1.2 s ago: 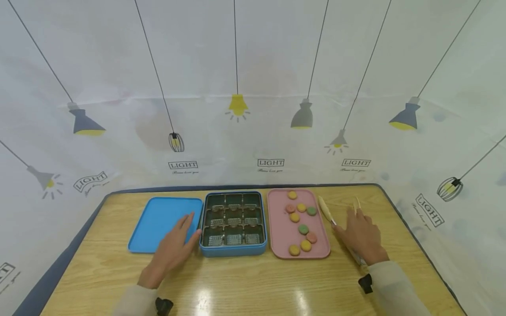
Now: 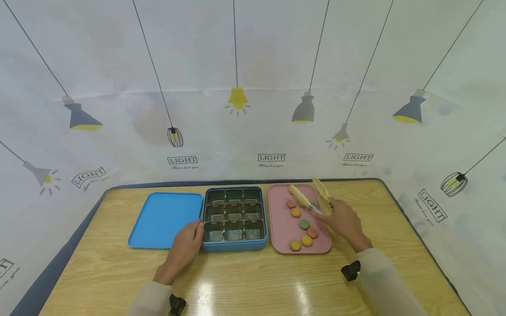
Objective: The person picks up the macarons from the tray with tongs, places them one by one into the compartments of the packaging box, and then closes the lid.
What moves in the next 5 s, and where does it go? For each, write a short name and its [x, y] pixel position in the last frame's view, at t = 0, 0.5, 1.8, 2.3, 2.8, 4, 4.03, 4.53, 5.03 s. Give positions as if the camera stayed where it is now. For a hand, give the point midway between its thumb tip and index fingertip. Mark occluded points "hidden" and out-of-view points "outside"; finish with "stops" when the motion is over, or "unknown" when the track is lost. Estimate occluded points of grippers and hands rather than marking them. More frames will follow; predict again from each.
metal tongs with cream tips: [315, 201] [303, 197] [241, 198] [228, 203] [245, 196] [296, 202] [295, 201] [267, 193] [247, 196]
yellow macaron: [293, 190] [293, 190] [229, 190] [217, 198] [215, 202] stops
pink macaron: [291, 204] [291, 204] [291, 204] [291, 204] [291, 204] [290, 200] [289, 198] [260, 188] [241, 192]
right hand: [318, 205] [308, 208] [250, 204] [240, 210] [256, 206] [305, 214] [303, 213] [277, 208] [259, 206]

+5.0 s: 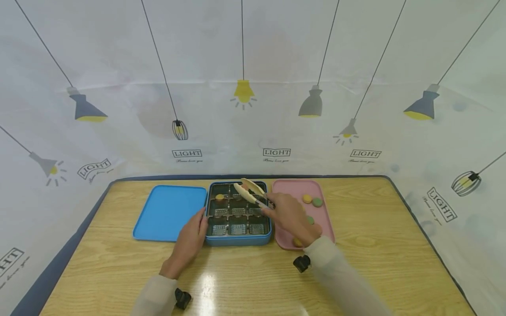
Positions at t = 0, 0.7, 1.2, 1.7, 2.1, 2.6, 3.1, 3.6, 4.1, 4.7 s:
metal tongs with cream tips: [254, 194] [251, 197] [277, 193] [308, 200] [314, 204] [303, 198] [280, 193] [268, 195] [271, 195] [299, 201]
pink macaron: [245, 187] [241, 192] [239, 195] stops
yellow macaron: [307, 198] [307, 198] [307, 198] [307, 198] [308, 197] [296, 190] [271, 185] [259, 190] stops
right hand: [263, 202] [261, 204] [282, 205] [310, 207] [316, 211] [307, 208] [288, 207] [277, 209] [278, 207] [306, 213]

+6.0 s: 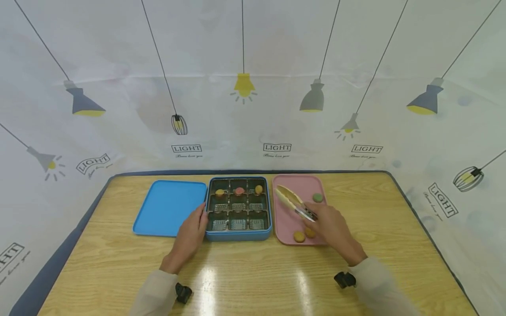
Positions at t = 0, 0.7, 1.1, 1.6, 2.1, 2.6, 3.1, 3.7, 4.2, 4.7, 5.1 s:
metal tongs with cream tips: [295, 203] [270, 204] [271, 205] [271, 205] [280, 206] [306, 220] [321, 234] [314, 226] [304, 206] [269, 200] [255, 203]
yellow macaron: [289, 197] [259, 198] [260, 199] [254, 207] stops
yellow macaron: [299, 236] [299, 236] [299, 236] [299, 236] [299, 236] [299, 236] [299, 236] [296, 223] [288, 198] [252, 195] [240, 198]
right hand: [301, 214] [278, 216] [279, 217] [282, 218] [292, 214] [314, 227] [328, 233] [321, 228] [311, 210] [278, 206] [266, 207]

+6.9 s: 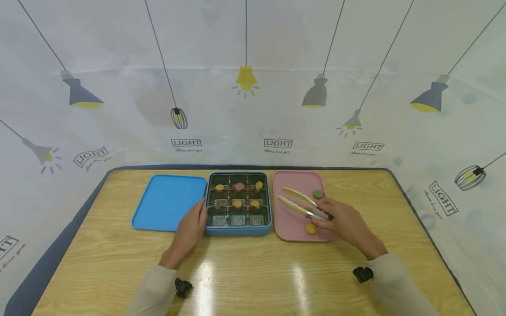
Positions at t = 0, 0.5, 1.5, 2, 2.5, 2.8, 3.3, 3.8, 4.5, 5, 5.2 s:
metal tongs with cream tips: [304, 205] [320, 215] [284, 197] [245, 193] [232, 200] [232, 200] [251, 194] [288, 194] [327, 200] [326, 202] [320, 202]
green macaron: [308, 213] [310, 210] [272, 189] [235, 187] [222, 196] [221, 199] [219, 203] stops
right hand: [311, 209] [327, 219] [292, 203] [258, 199] [246, 204] [246, 204] [262, 201] [295, 202] [331, 205] [330, 207] [324, 207]

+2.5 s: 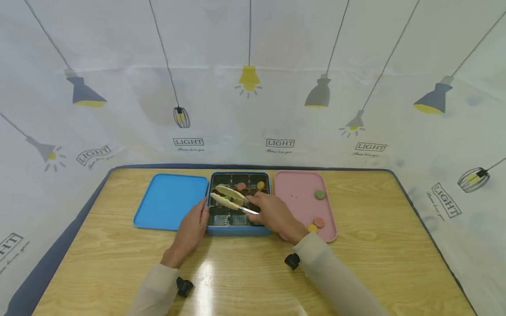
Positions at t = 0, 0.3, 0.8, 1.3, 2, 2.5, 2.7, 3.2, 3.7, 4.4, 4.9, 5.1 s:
metal tongs with cream tips: [234, 199] [234, 200] [253, 194] [290, 194] [329, 200] [328, 203] [322, 203] [296, 210] [285, 214] [284, 217] [315, 215] [325, 219]
green macaron: [319, 194] [319, 194] [319, 194] [319, 194] [319, 194] [318, 192] [312, 192] [281, 199] [266, 207] [258, 219] stops
right hand: [247, 204] [247, 204] [264, 201] [297, 203] [333, 205] [332, 207] [326, 208] [302, 216] [293, 220] [293, 221] [321, 218] [331, 222]

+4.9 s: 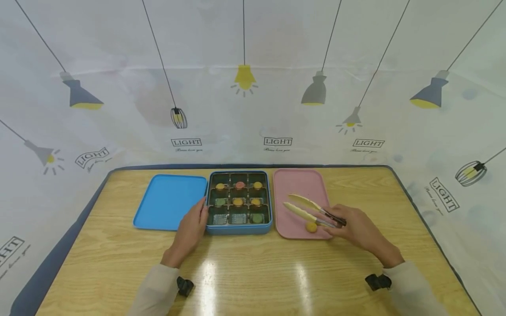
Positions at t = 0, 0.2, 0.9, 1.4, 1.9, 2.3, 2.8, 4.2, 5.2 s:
metal tongs with cream tips: [314, 212] [323, 217] [342, 224] [334, 217] [312, 212] [283, 213] [259, 218] [308, 212] [332, 226]
pink macaron: hidden hidden [321, 217] [315, 209] [292, 203] [264, 205] [239, 214] [237, 220] [237, 220]
right hand: [320, 216] [329, 219] [347, 226] [340, 220] [318, 216] [293, 217] [271, 221] [314, 216] [337, 227]

